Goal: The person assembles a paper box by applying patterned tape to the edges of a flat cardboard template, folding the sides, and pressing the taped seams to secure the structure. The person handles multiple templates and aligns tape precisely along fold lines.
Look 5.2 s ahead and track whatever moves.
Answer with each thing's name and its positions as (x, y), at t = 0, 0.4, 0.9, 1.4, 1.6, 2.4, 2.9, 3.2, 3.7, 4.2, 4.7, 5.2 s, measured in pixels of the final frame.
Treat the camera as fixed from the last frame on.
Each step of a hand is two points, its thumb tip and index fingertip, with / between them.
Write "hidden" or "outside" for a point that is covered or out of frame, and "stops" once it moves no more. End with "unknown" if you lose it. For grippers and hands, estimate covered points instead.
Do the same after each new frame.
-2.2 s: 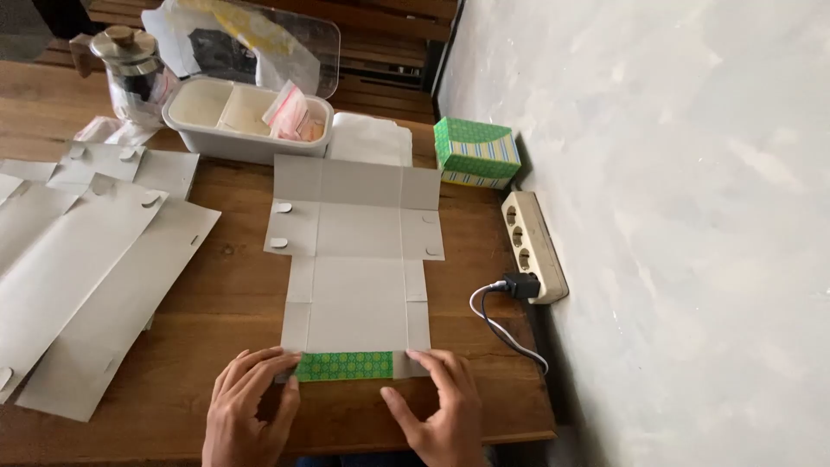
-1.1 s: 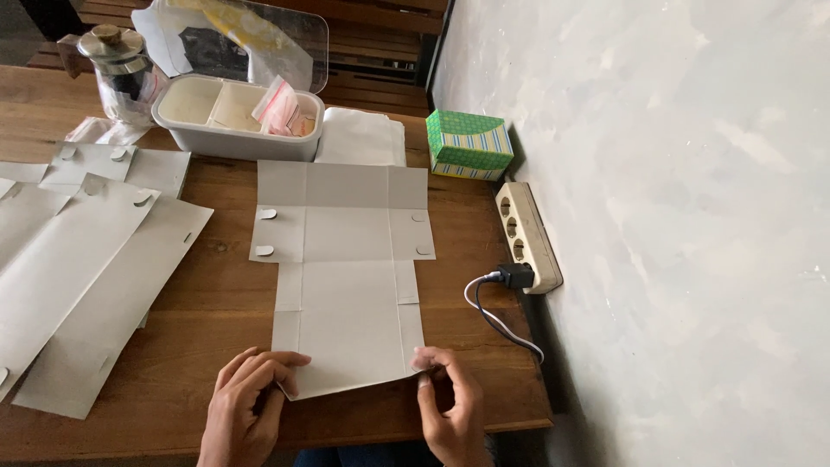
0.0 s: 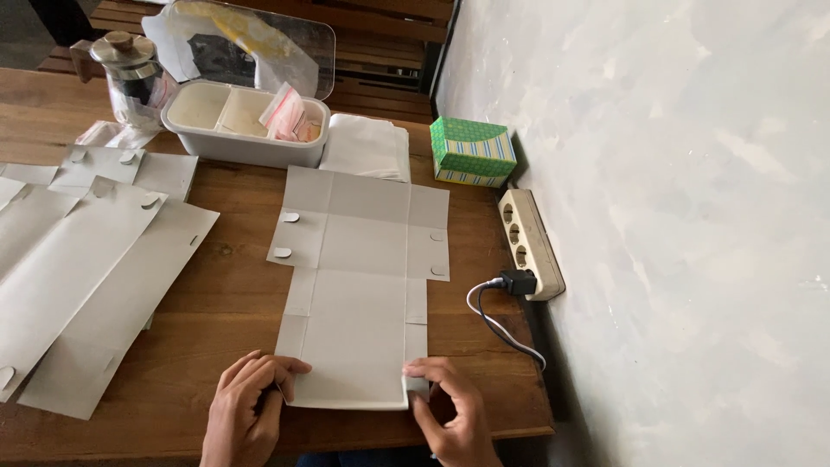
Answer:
green patterned cardboard box template with gray back: (359, 291) (358, 291) (360, 293) (351, 316) stops
left hand: (268, 397)/(282, 403) (272, 397)/(303, 380) (314, 418)/(320, 396) (315, 449)/(334, 436) (370, 431)/(362, 405) (409, 435)/(398, 352) (394, 410)/(403, 355) (395, 411)/(401, 356) (397, 409)/(396, 352) stops
right hand: (418, 396)/(406, 378) (416, 399)/(385, 378) (433, 381)/(434, 356) (432, 385)/(429, 363) (425, 395)/(436, 367) (437, 398)/(427, 378) (410, 412)/(397, 400) (403, 403)/(419, 346) (406, 391)/(428, 332) (406, 346)/(425, 313) (405, 369)/(416, 316) (398, 410)/(403, 329)

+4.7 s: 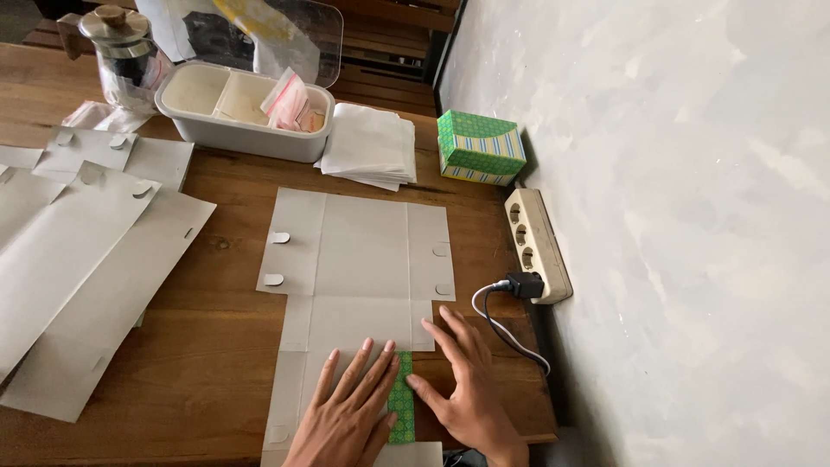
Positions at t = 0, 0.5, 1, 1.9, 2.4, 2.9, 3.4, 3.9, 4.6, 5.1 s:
left hand: (398, 414)/(400, 356) (396, 414)/(398, 357) (402, 419)/(399, 357) (408, 428)/(400, 358) (411, 438)/(397, 358) (417, 444)/(398, 357) (415, 444)/(399, 359) (417, 445)/(400, 359) (413, 450)/(399, 361) (411, 450)/(395, 360)
right hand: (410, 376)/(422, 322) (403, 420)/(409, 335) (408, 400)/(411, 333) (411, 372)/(411, 331) (406, 419)/(413, 332) (406, 437)/(413, 330) (410, 383)/(415, 329) (412, 355)/(413, 330) (397, 442)/(402, 340) (403, 373)/(405, 336)

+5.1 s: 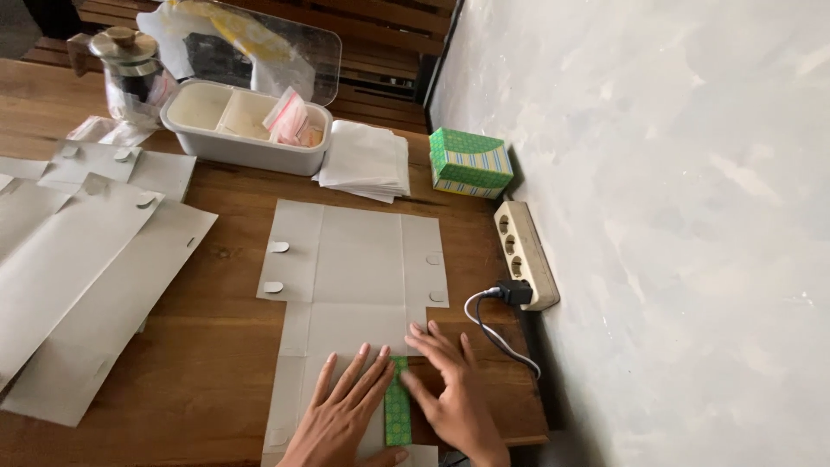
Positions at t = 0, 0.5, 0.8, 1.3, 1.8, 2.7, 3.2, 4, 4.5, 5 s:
left hand: (410, 451)/(394, 361) (305, 440)/(241, 365) (301, 438)/(267, 375) (301, 436)/(281, 376) outside/(317, 379) (311, 354)/(314, 333) (313, 399)/(309, 340) (317, 413)/(306, 349) (321, 360)/(314, 318) (320, 390)/(314, 332)
right hand: (402, 374)/(403, 339) (402, 363)/(401, 343) (395, 407)/(391, 351) (402, 422)/(354, 370) (352, 407)/(352, 355) (331, 416)/(324, 376) stops

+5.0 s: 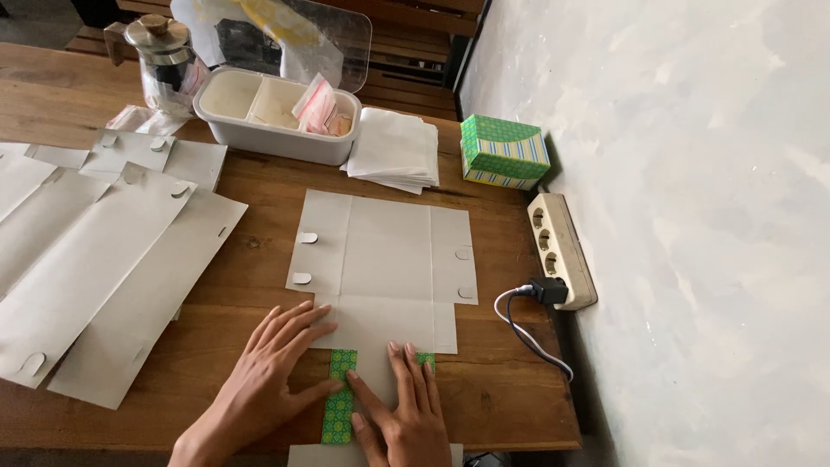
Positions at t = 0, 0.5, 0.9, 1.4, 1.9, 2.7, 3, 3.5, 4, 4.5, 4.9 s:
left hand: (342, 384)/(337, 326) (341, 434)/(334, 340) (338, 402)/(328, 327) (345, 351)/(332, 284) (336, 397)/(326, 328) (338, 440)/(323, 348) (335, 411)/(318, 331) (341, 356)/(324, 287) (337, 382)/(317, 314) (329, 405)/(302, 331) (340, 344)/(313, 280)

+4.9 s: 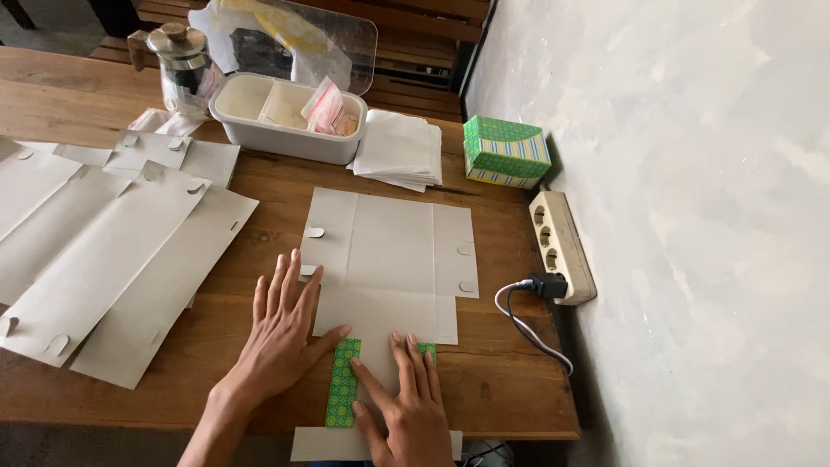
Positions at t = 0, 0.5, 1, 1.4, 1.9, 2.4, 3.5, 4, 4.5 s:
green patterned cardboard box template with gray back: (389, 313) (388, 313) (389, 314) (389, 314) (389, 314) (390, 313) (390, 313) (388, 357) (376, 352)
left hand: (345, 333)/(319, 271) (337, 390)/(314, 317) (341, 376)/(312, 307) (346, 364)/(327, 299) unknown
right hand: (355, 402)/(352, 358) (355, 401)/(352, 358) (355, 403)/(353, 359) (358, 403)/(353, 360) (360, 402)/(355, 360) (359, 402)/(353, 361) (447, 385)/(405, 368) (480, 405)/(481, 395) (495, 287)/(487, 279)

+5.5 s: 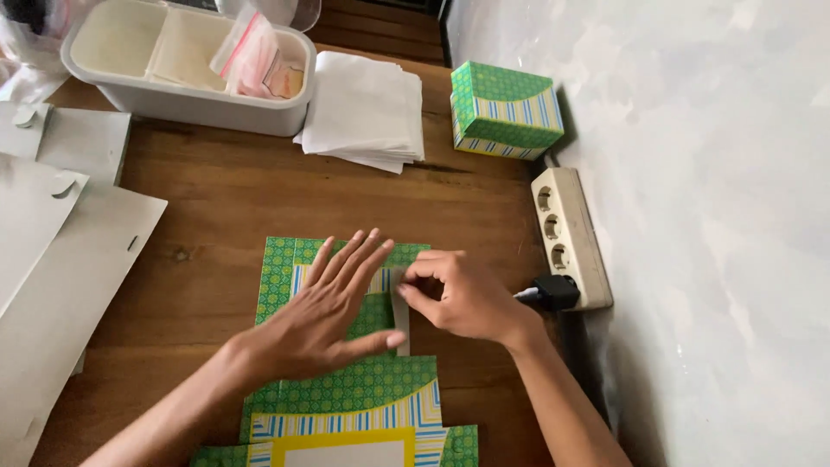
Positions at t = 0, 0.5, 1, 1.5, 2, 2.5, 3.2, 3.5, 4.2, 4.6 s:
left hand: (400, 337)/(393, 242) (391, 355)/(387, 264) (387, 361)/(402, 302) (379, 362)/(396, 311) (378, 362)/(398, 311) (378, 362)/(395, 312) (379, 363)/(397, 310) (380, 364)/(397, 313) (383, 365)/(392, 317) (381, 364)/(391, 318)
right hand: (400, 290)/(408, 296) (411, 256)/(396, 229) (405, 264)/(394, 224) (403, 276)/(392, 224) (396, 303)/(394, 229) (392, 340)/(391, 231) (398, 310)/(397, 227) (398, 285)/(400, 220) (401, 266)/(395, 223) (400, 296)/(396, 226)

